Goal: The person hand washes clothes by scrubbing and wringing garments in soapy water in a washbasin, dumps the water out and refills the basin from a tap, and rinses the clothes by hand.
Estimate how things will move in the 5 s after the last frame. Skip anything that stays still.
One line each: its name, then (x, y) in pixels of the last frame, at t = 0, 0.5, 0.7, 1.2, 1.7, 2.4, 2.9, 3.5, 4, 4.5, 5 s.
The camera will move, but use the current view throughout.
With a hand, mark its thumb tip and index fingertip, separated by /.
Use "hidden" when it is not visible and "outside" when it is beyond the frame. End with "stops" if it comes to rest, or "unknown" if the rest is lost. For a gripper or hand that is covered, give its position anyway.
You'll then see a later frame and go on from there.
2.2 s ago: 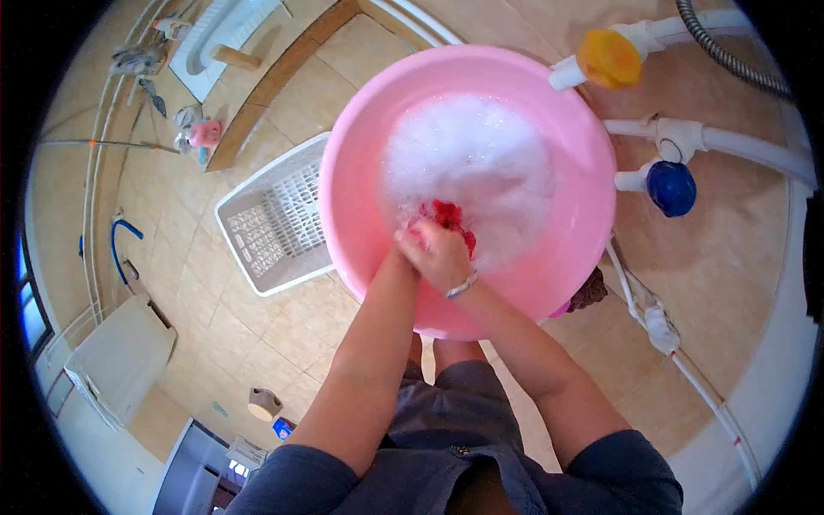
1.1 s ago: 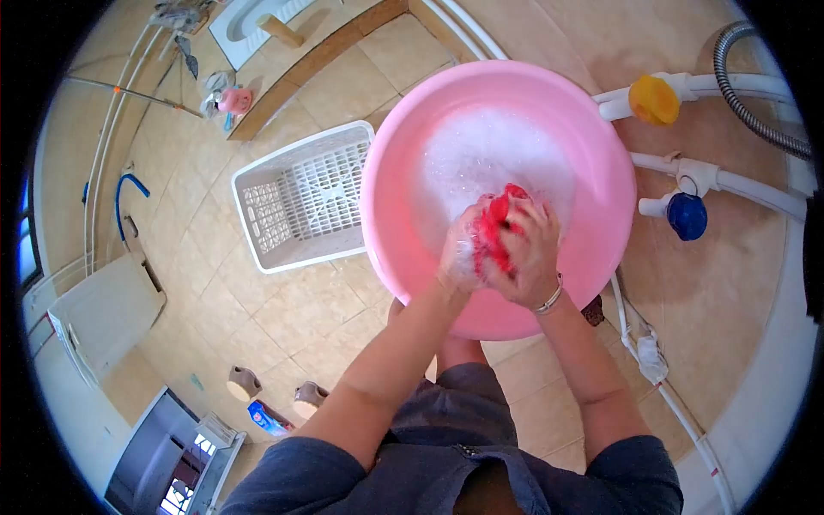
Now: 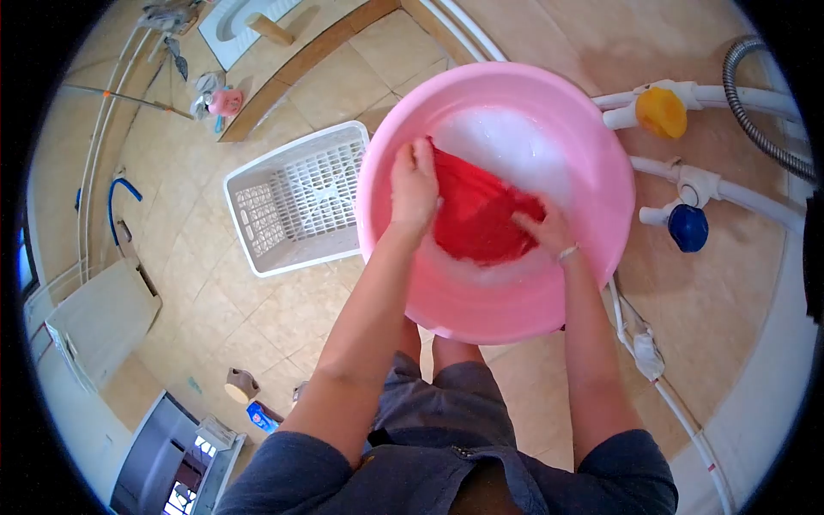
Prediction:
red cloth garment: (482, 211) (457, 252) (423, 305) (309, 350) (272, 384) (484, 231) (478, 240) (471, 251) stops
white plastic laundry basket: (300, 200) (300, 200) (300, 200) (300, 200) (300, 200) (312, 201) (321, 198) (287, 208) (285, 213) (282, 219) (276, 212)
left hand: (419, 144)/(427, 146) (465, 221)/(468, 228) (423, 253)/(441, 252) (312, 311)/(327, 314) (319, 321)/(350, 320) (254, 252)/(253, 251) (254, 248)/(252, 248) (238, 263)/(229, 258) (249, 269)/(241, 262) (251, 273)/(243, 264) (239, 248)/(232, 237)
right hand: (517, 214)/(528, 196) (489, 249)/(481, 246) (541, 190)/(543, 185) (357, 291)/(355, 286) (500, 246)/(491, 241) (498, 238)/(511, 223) unknown

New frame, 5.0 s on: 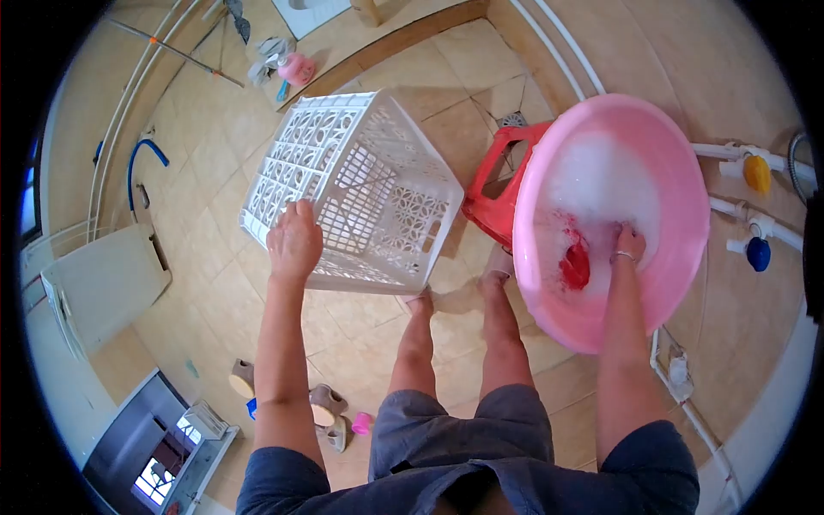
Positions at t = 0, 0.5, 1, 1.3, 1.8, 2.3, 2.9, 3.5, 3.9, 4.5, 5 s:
white plastic laundry basket: (354, 196) (370, 173) (361, 162) (364, 150) (362, 150) (360, 150) (360, 150) (360, 164) (364, 162) (373, 127) (377, 126)
left hand: (312, 227)/(306, 212) (327, 193)/(327, 190) (331, 218)/(334, 202) (343, 213)/(343, 203) (370, 217)/(359, 203) (424, 113)/(413, 91) (406, 139)/(399, 113) (308, 190)/(281, 185) (306, 195)/(285, 193) (363, 179)/(359, 193) (387, 177)/(386, 183)
right hand: (624, 222)/(626, 229) (613, 229)/(613, 235) (507, 199)/(491, 196) (623, 173)/(619, 175) (521, 61)/(508, 67) (582, 111)/(563, 110) (597, 107)/(587, 111) (439, 185)/(477, 170) (433, 173)/(470, 154) (410, 97)/(416, 78) (625, 141)/(624, 145)

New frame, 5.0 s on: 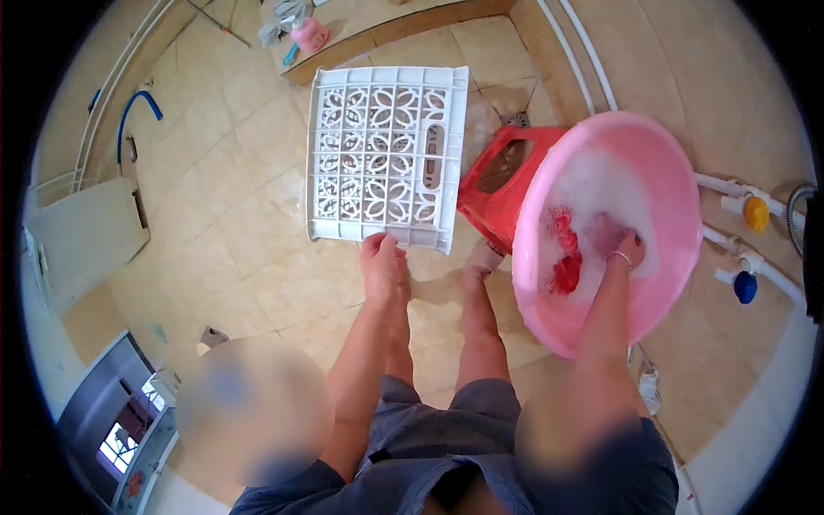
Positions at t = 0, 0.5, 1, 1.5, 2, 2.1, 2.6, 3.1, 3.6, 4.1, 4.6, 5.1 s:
red cloth garment: (566, 261) (566, 261) (566, 261) (566, 261) (566, 261) (566, 261) (566, 261) (562, 282) (596, 260) (579, 258) (528, 238) (349, 180)
left hand: (391, 235)/(388, 236) (436, 163)/(451, 157) (461, 201)/(454, 166) (468, 97)/(461, 66) (473, 185)/(474, 155) (467, 216)/(467, 193) (466, 129)/(495, 133) (606, 246)/(608, 245) (590, 238)/(592, 245) (553, 215)/(561, 217) (502, 196)/(534, 177) (352, 141)/(369, 132)
right hand: (629, 223)/(627, 224) (565, 190)/(555, 184) (591, 180)/(571, 179) (619, 203)/(612, 197) (588, 193)/(576, 193) (602, 206)/(594, 205) (513, 179)/(499, 176) (565, 258)/(572, 255) (599, 236)/(598, 235) (591, 242)/(581, 242) (553, 284)/(574, 264) (333, 201)/(329, 159)

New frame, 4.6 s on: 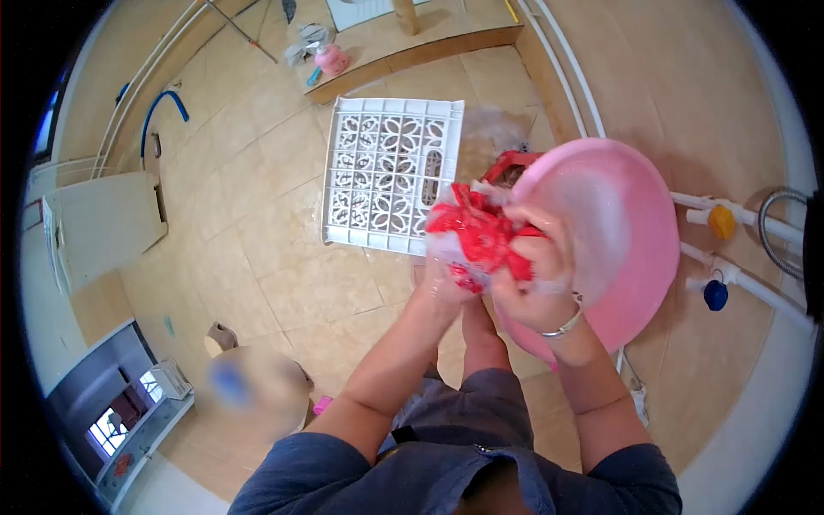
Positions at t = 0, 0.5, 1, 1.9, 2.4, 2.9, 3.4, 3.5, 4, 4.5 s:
red cloth garment: (479, 236) (353, 191) (349, 192) (566, 249) (576, 254) (545, 255) (575, 244) (563, 247) (572, 243) (560, 257)
left hand: (469, 208)/(497, 195) (363, 163)/(376, 157) (318, 177)/(327, 181) (548, 252)/(534, 242) (559, 253)/(554, 248) (524, 233)/(541, 237) (540, 238)/(532, 243) (534, 239)/(540, 246) (548, 237)/(541, 238) (548, 228)/(559, 235)
right hand: (498, 270)/(508, 253) (346, 206)/(346, 176) (346, 147)/(381, 158) (578, 252)/(582, 242) (587, 231)/(587, 235) (539, 259)/(544, 249) (587, 229)/(602, 219) (559, 239)/(578, 220) (584, 231)/(595, 226) (556, 257)/(547, 257)

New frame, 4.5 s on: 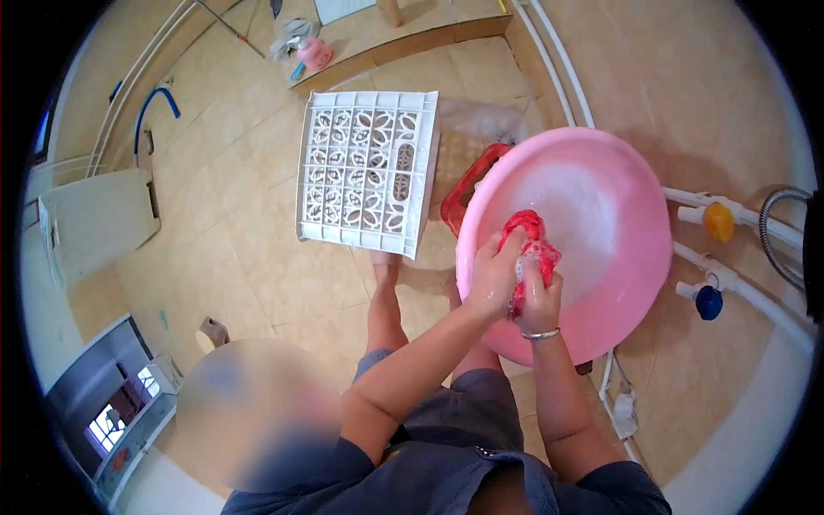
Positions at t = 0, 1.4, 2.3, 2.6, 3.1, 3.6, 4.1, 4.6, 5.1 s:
red cloth garment: (529, 257) (292, 156) (393, 221) (478, 223) (534, 206) (501, 221) stops
left hand: (517, 226)/(531, 233) (308, 139)/(325, 141) (418, 196)/(417, 162) (430, 151)/(426, 122) (376, 108)/(361, 89) (369, 117)/(366, 97) (364, 111)/(348, 93) (420, 122)/(413, 96) (401, 199)/(401, 172)
right hand: (526, 257)/(517, 257) (325, 130)/(334, 139) (426, 231)/(425, 233) (533, 233)/(538, 232) (536, 226)/(547, 212) (519, 219)/(529, 208) (534, 196)/(518, 196) (580, 217)/(579, 218) (406, 203)/(403, 214)

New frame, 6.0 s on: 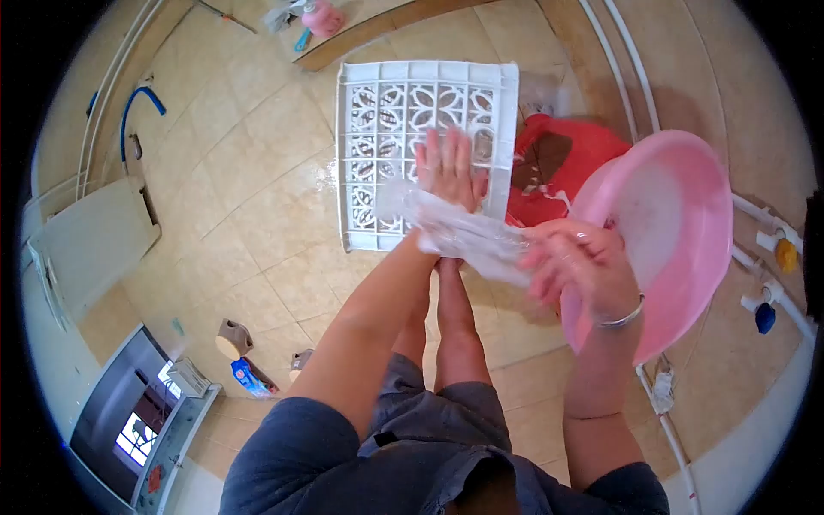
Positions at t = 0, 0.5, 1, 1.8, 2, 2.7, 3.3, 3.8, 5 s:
red cloth garment: (612, 229) (612, 229) (612, 229) (612, 229) (612, 229) (516, 271) (428, 213) (524, 252) (644, 248)
left hand: (477, 173)/(456, 137) (435, 159)/(425, 123) (434, 244)/(427, 208) (412, 193)/(395, 158) (485, 170)/(472, 131) (516, 202)/(553, 186) (450, 183)/(446, 165) (519, 183)/(506, 191) (627, 227)/(628, 232)
right hand: (562, 232)/(544, 234) (540, 208)/(536, 190) (504, 156)/(518, 145) (595, 225)/(598, 198) (652, 232)/(650, 229) (546, 288)/(557, 267) (406, 177)/(410, 171) (583, 224)/(577, 220) (654, 230)/(652, 227)

